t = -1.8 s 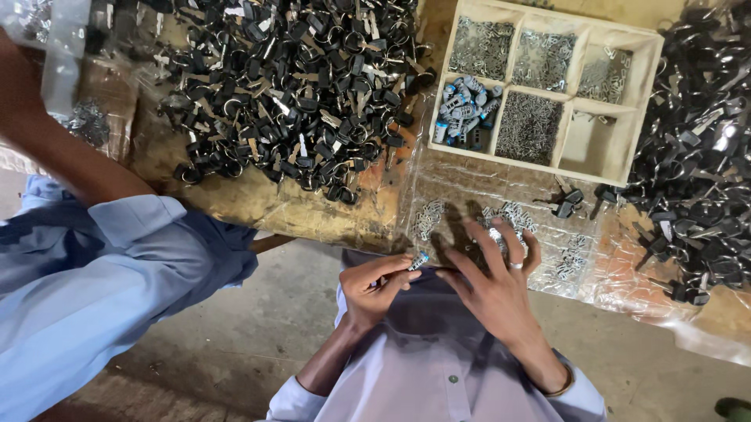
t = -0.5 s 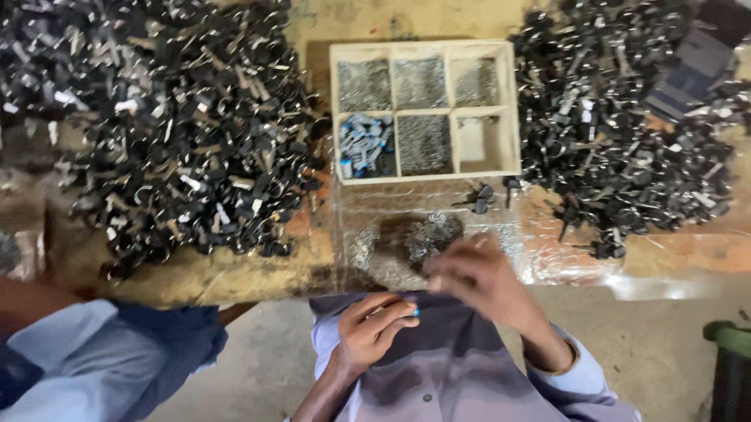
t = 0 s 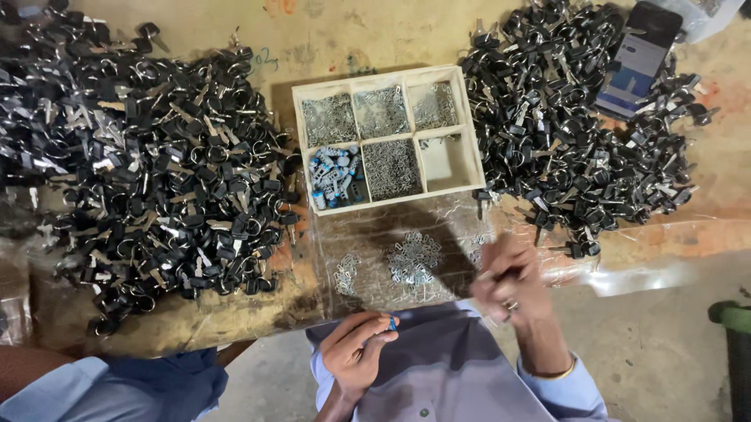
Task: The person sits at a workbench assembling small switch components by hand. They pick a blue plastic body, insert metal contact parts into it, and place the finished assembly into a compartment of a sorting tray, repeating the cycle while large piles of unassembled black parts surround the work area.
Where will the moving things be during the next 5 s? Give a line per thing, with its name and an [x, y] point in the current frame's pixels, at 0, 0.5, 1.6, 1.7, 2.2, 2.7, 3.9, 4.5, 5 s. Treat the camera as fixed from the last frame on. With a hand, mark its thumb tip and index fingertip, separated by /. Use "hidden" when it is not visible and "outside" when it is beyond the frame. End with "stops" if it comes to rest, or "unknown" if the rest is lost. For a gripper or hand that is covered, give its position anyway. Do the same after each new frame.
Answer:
black-headed key set: [505, 279] [425, 320] hidden hidden hidden hidden hidden hidden hidden
blue-tipped metal lock cylinder: hidden hidden hidden hidden hidden hidden [372, 161] [379, 165] [380, 175]
black-headed key set: hidden hidden hidden hidden [589, 196] [460, 211] hidden hidden hidden
left hand: [385, 325]/[384, 319] [383, 328]/[379, 321] [407, 350]/[393, 323] [402, 337]/[390, 313] [358, 195]/[357, 178] [343, 171]/[349, 162] [372, 175]/[370, 155] [374, 178]/[369, 158] [383, 186]/[376, 166]
right hand: [479, 289]/[487, 277] [415, 328]/[420, 315] [583, 173]/[588, 169] [567, 194]/[574, 173] [589, 200]/[592, 191] [470, 222]/[468, 205] [403, 170]/[404, 159] [406, 162]/[403, 151] [398, 171]/[387, 162]

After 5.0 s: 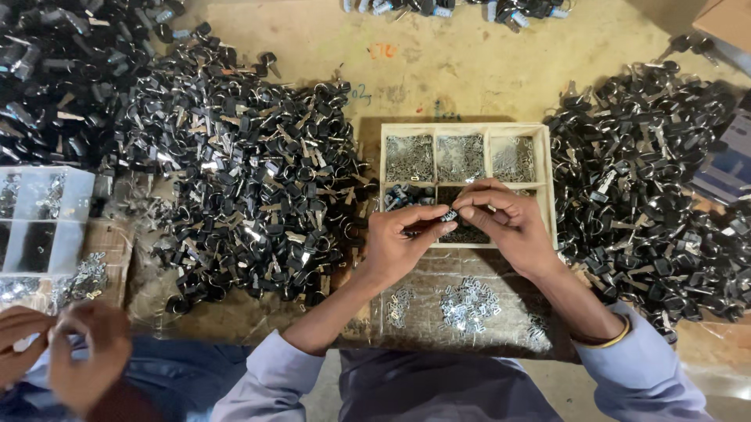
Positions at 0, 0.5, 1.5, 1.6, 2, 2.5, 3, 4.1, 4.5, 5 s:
right hand: [466, 215]/[457, 205] [469, 216]/[460, 204] [466, 222]/[454, 214] [463, 222]/[452, 214] [468, 222]/[466, 210] [462, 225]/[452, 218] [472, 219]/[472, 203] [466, 219]/[463, 207] [468, 229]/[464, 214] [483, 213]/[476, 201]

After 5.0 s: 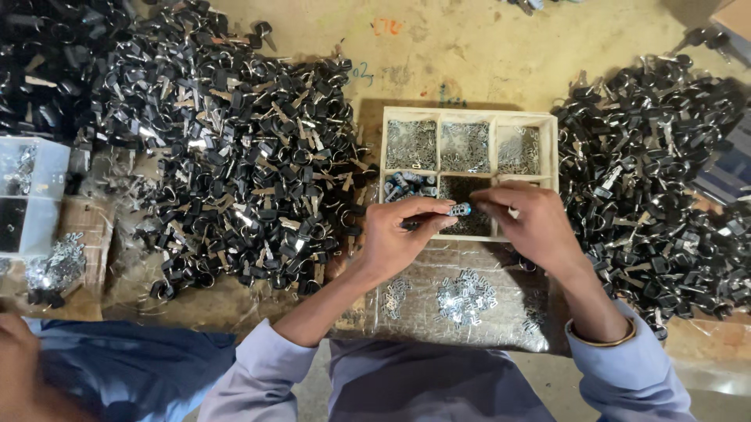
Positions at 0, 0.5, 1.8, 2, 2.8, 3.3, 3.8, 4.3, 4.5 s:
right hand: [484, 204]/[477, 191] [472, 211]/[467, 201] [474, 212]/[466, 209] [474, 211]/[463, 207] [469, 221]/[461, 213] [474, 220]/[469, 196] [561, 420]/[560, 418] outside/[500, 403] [501, 417]/[501, 393]

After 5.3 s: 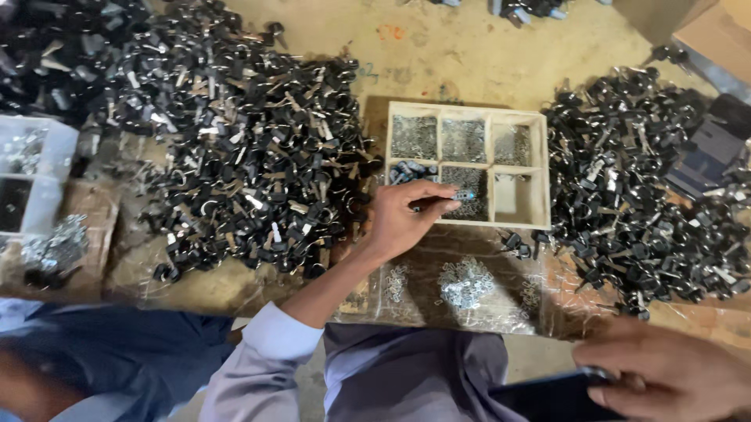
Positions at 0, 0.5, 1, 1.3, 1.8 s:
blue-tipped metal lock cylinder: [464, 195] [465, 193] [464, 195] [462, 198] [452, 296]
black smartphone: [557, 396] [265, 188] [219, 183] stops
left hand: [453, 202]/[452, 191] [455, 199]/[456, 187] [453, 203]/[451, 192] [449, 206]/[450, 193] [441, 302]/[437, 293]
right hand: [599, 396]/[575, 365] [308, 193]/[309, 190] [308, 286]/[292, 274] [441, 390]/[433, 385] [485, 357]/[490, 342]

